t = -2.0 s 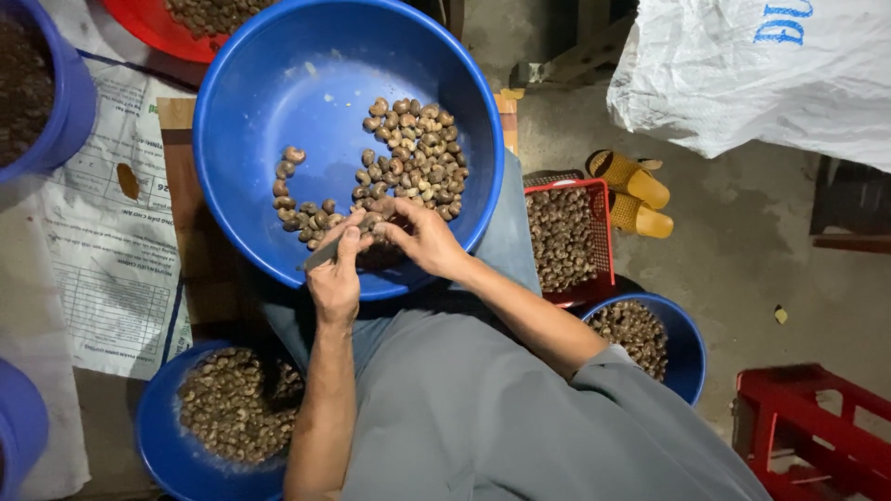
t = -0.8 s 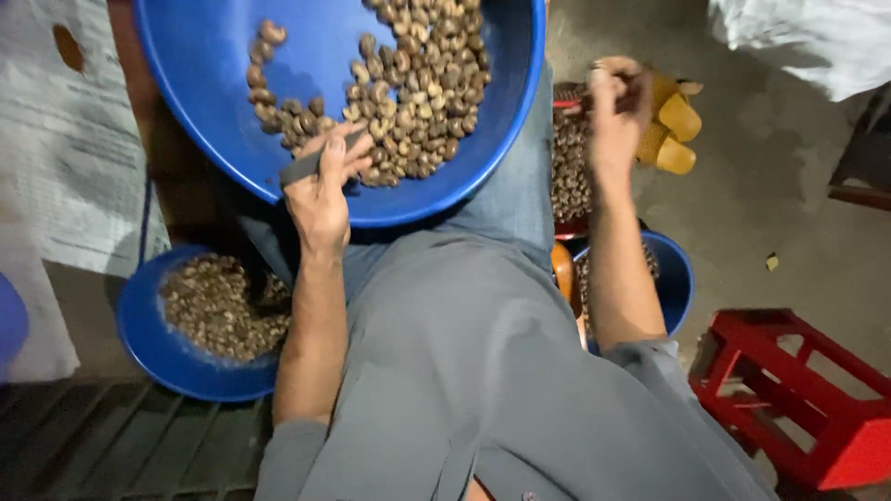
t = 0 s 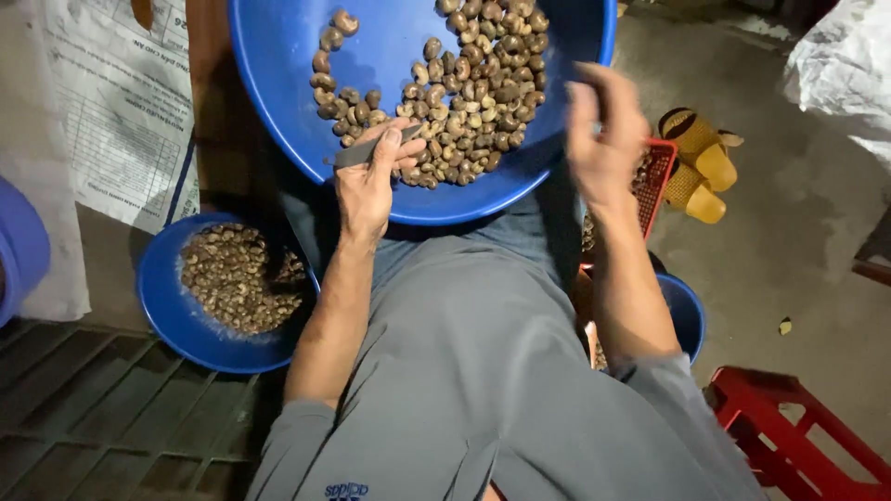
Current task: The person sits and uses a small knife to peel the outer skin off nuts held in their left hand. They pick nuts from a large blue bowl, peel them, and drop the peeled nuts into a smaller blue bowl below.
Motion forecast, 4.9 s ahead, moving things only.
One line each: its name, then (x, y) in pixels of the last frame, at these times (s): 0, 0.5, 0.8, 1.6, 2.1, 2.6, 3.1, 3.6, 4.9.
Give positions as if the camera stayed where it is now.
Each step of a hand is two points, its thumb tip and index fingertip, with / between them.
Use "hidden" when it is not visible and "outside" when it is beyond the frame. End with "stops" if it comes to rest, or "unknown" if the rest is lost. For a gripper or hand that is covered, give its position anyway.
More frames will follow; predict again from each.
small dark peeling knife: (368, 150) (349, 150) (358, 152) (364, 151) stops
left hand: (393, 136)/(404, 120) (377, 140)/(386, 123) (379, 141)/(390, 125) (387, 136)/(398, 125) (388, 134)/(400, 119) (391, 134)/(401, 119) stops
right hand: (576, 88)/(583, 63) (440, 39)/outside (453, 12)/outside (453, 61)/(454, 50) (427, 132)/(423, 114) (420, 136)/(417, 116) (418, 139)/(418, 115) (419, 147)/(424, 122) (424, 147)/(429, 141)

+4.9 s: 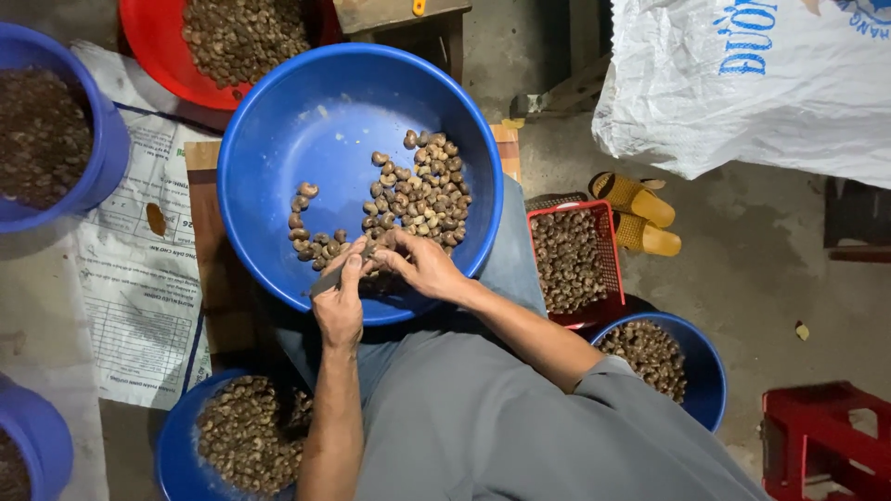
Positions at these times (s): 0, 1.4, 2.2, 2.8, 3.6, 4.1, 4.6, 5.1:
small dark peeling knife: (337, 273) (335, 274) (338, 274) (312, 276) (310, 286) (306, 295) (319, 286) (342, 276)
brown cashew nut: (372, 252) (373, 245) (381, 248) (546, 194) hidden hidden hidden hidden
brown cashew nut: hidden hidden hidden hidden hidden hidden (361, 223) (379, 254)
left hand: (353, 260)/(359, 246) (354, 254)/(361, 237) (361, 254)/(369, 243) (324, 256)/(338, 243) (323, 265)/(333, 251) (325, 271)/(338, 261) (330, 266)/(338, 255) (360, 257)/(367, 244)
right hand: (379, 256)/(384, 251) (382, 252)/(370, 231) (384, 255)/(383, 236) (543, 190)/(554, 194) (502, 184)/(503, 179) (333, 203)/(309, 184) (361, 230)/(359, 216) (384, 259)/(378, 231)

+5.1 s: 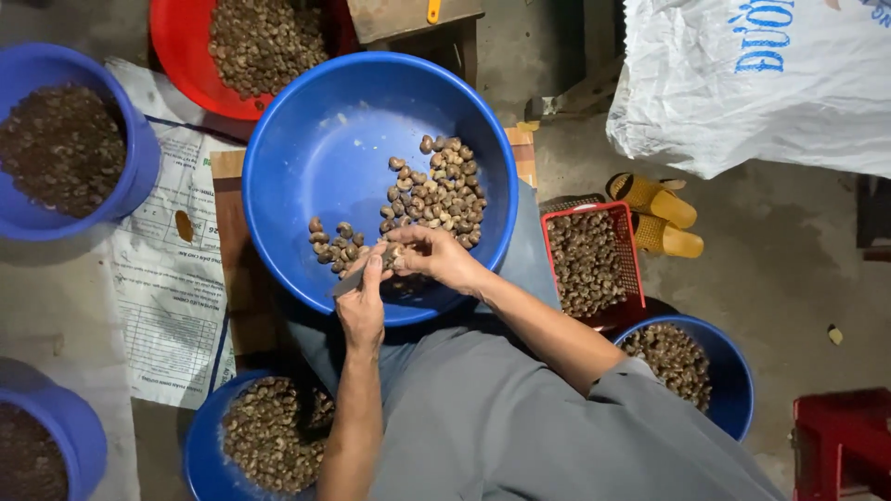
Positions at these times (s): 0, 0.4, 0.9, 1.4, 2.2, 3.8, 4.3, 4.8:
left hand: (374, 258)/(381, 245) (383, 260)/(392, 250) (381, 264)/(386, 254) (386, 265)/(393, 255) (384, 262)/(388, 250) (357, 259)/(363, 247) stops
right hand: (397, 261)/(392, 234) (408, 266)/(403, 239) (406, 272)/(400, 242) (407, 272)/(405, 248) (407, 263)/(401, 237) unknown

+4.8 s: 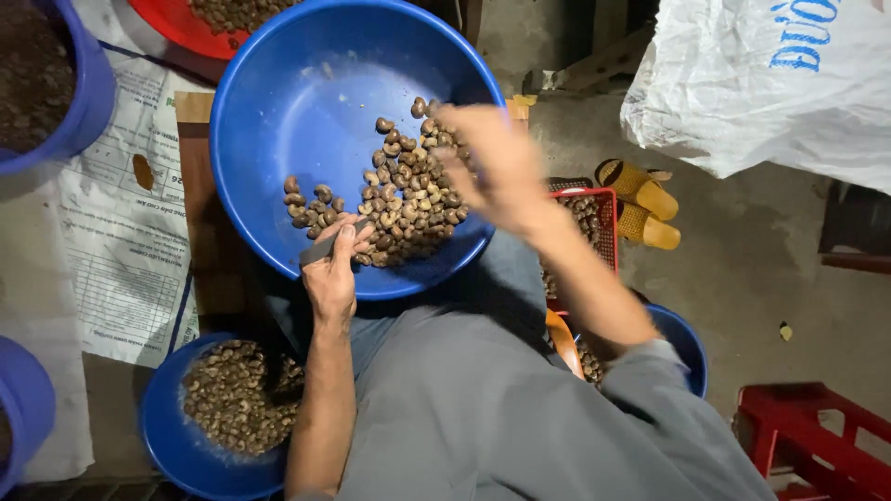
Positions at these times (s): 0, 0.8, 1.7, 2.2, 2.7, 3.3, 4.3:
right hand: (448, 148)/(441, 117) (384, 217)/(377, 212) (381, 226)/(386, 224) (372, 221)/(371, 211) (373, 223)/(375, 214) stops

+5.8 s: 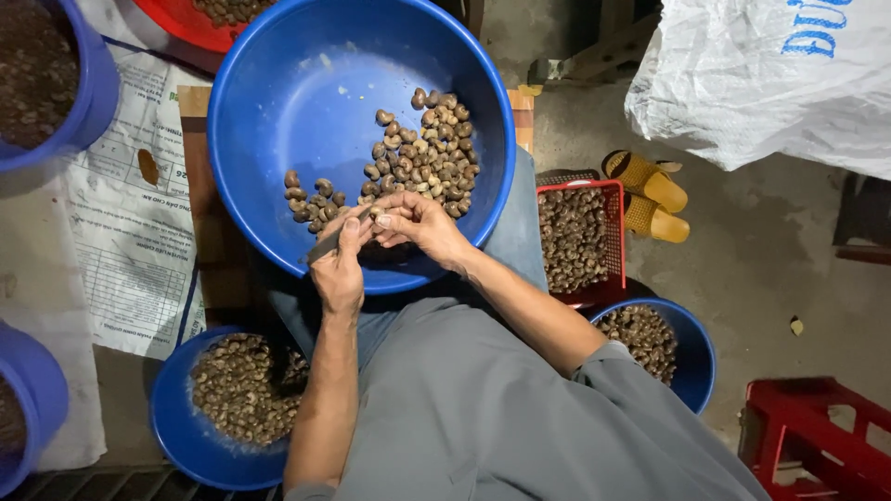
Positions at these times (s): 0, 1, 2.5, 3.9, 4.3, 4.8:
brown cashew nut: (377, 214) (483, 168) hidden hidden hidden hidden
right hand: (385, 219)/(380, 203) (486, 168)/(482, 156) (413, 137)/(394, 115) (381, 197)/(380, 186) (382, 208)/(385, 194) (385, 205)/(380, 195)

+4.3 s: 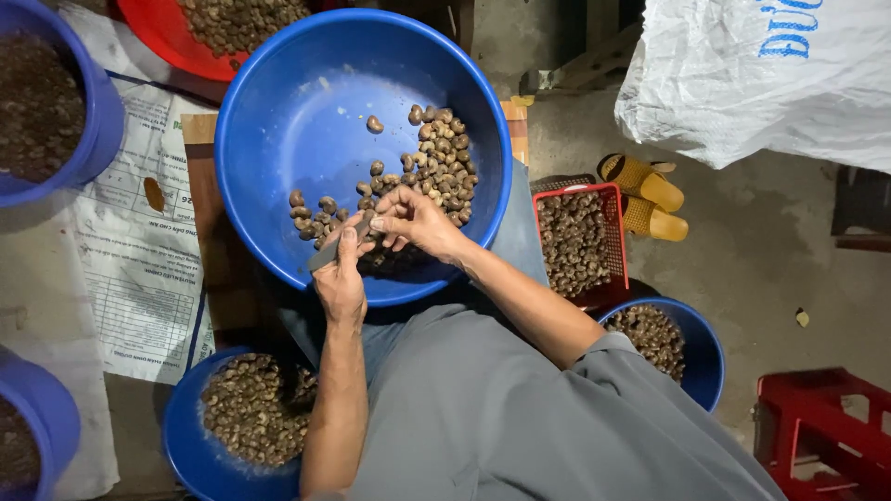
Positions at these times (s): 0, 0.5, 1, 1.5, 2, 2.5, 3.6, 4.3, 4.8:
brown cashew nut: (373, 221) (376, 223) (375, 225) (373, 231) (381, 223) (482, 177) hidden hidden hidden
brown cashew nut: hidden hidden hidden hidden hidden hidden hidden (383, 199) (374, 229)
right hand: (377, 224)/(380, 209) (380, 221)/(375, 210) (380, 221)/(371, 211) (379, 235)/(374, 215) (380, 234)/(385, 226) (476, 183)/(481, 171) (405, 179)/(399, 159) (390, 205)/(387, 198) (379, 225)/(372, 217)

